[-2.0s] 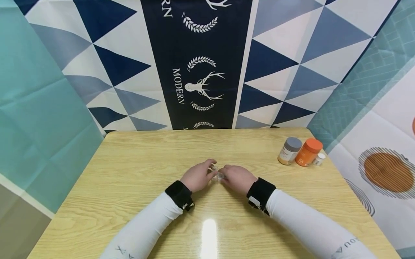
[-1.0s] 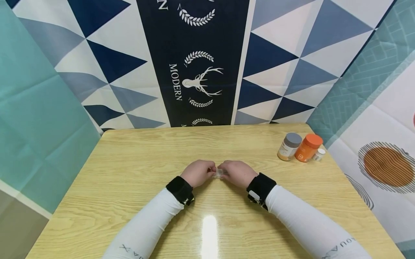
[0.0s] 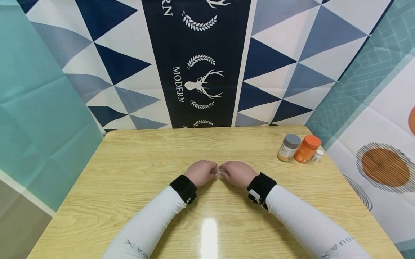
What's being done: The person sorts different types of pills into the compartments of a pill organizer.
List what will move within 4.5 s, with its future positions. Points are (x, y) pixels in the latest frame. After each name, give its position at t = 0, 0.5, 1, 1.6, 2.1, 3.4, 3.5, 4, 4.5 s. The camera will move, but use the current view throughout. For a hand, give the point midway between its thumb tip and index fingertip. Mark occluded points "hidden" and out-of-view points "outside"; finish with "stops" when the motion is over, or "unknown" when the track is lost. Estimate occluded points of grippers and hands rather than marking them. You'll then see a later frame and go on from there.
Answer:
orange pill bottle: (306, 151) (306, 151) (306, 151) (306, 151) (306, 151) (280, 177) (261, 182) (219, 181) (218, 183)
orange bottle cap: (313, 142) (313, 142) (313, 142) (313, 142) (313, 142) (285, 167) (264, 173) (219, 173) (219, 174)
left hand: (223, 175) (222, 176) (223, 176) (222, 176) (223, 171) (214, 174) (218, 175) (229, 174) (227, 178)
right hand: (227, 172) (227, 163) (228, 165) (236, 161) (306, 143) (289, 169) (269, 175) (223, 178) (223, 175)

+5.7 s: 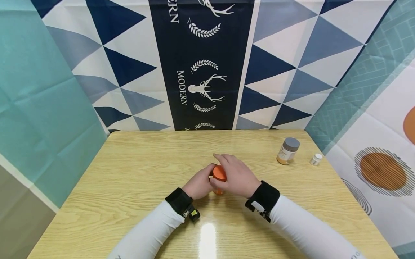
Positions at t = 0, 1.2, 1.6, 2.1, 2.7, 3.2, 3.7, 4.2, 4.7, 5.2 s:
orange pill bottle: (219, 183) (220, 182) (220, 183) (220, 182) (220, 182) (221, 181) (221, 180) (221, 180) (221, 181) (210, 169)
orange bottle cap: (220, 173) (221, 171) (220, 173) (221, 172) (220, 171) (239, 161) (258, 171) (258, 176) stops
left hand: (230, 177) (231, 178) (231, 175) (230, 176) (230, 178) (231, 179) (231, 178) (231, 178) (232, 179) (224, 170)
right hand: (219, 169) (224, 172) (224, 173) (223, 174) (225, 173) (241, 164) (261, 173) (261, 177) (259, 173) (236, 170)

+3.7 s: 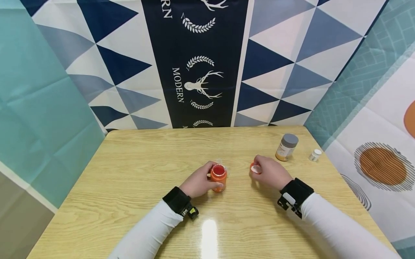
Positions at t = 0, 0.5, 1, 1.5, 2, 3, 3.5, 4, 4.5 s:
orange pill bottle: (219, 178) (219, 178) (218, 179) (208, 167) (204, 166) (210, 166) (211, 166) stops
left hand: (229, 176) (229, 176) (229, 177) (221, 168) (213, 167) (218, 167) (218, 165) stops
right hand: (259, 171) (259, 174) (257, 170) (234, 168) (229, 170) (229, 171) stops

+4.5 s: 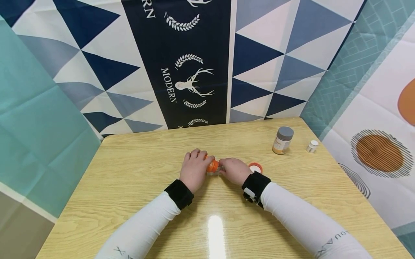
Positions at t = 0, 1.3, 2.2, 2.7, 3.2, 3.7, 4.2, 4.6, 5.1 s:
right hand: (226, 171) (226, 172) (226, 172) (226, 171) (225, 172) (226, 172) (225, 171) (225, 170) (235, 160)

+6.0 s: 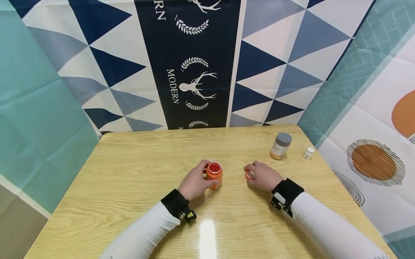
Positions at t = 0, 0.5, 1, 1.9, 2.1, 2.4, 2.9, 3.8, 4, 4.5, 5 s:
orange bottle cap: (250, 173) (227, 159) (214, 164) (214, 167) stops
right hand: (252, 175) (233, 164) (221, 169) stops

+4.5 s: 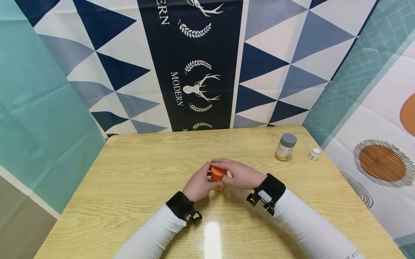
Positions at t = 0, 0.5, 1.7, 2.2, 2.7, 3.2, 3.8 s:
orange pill bottle: (218, 180) (219, 180) (218, 181) (218, 180) (217, 180) (217, 180) (266, 185)
orange bottle cap: (219, 170) (219, 169) (218, 168) (219, 169) (217, 169) (218, 170) (270, 175)
right hand: (222, 171) (223, 171) (220, 167) (221, 170) (221, 170) (221, 171) (272, 174)

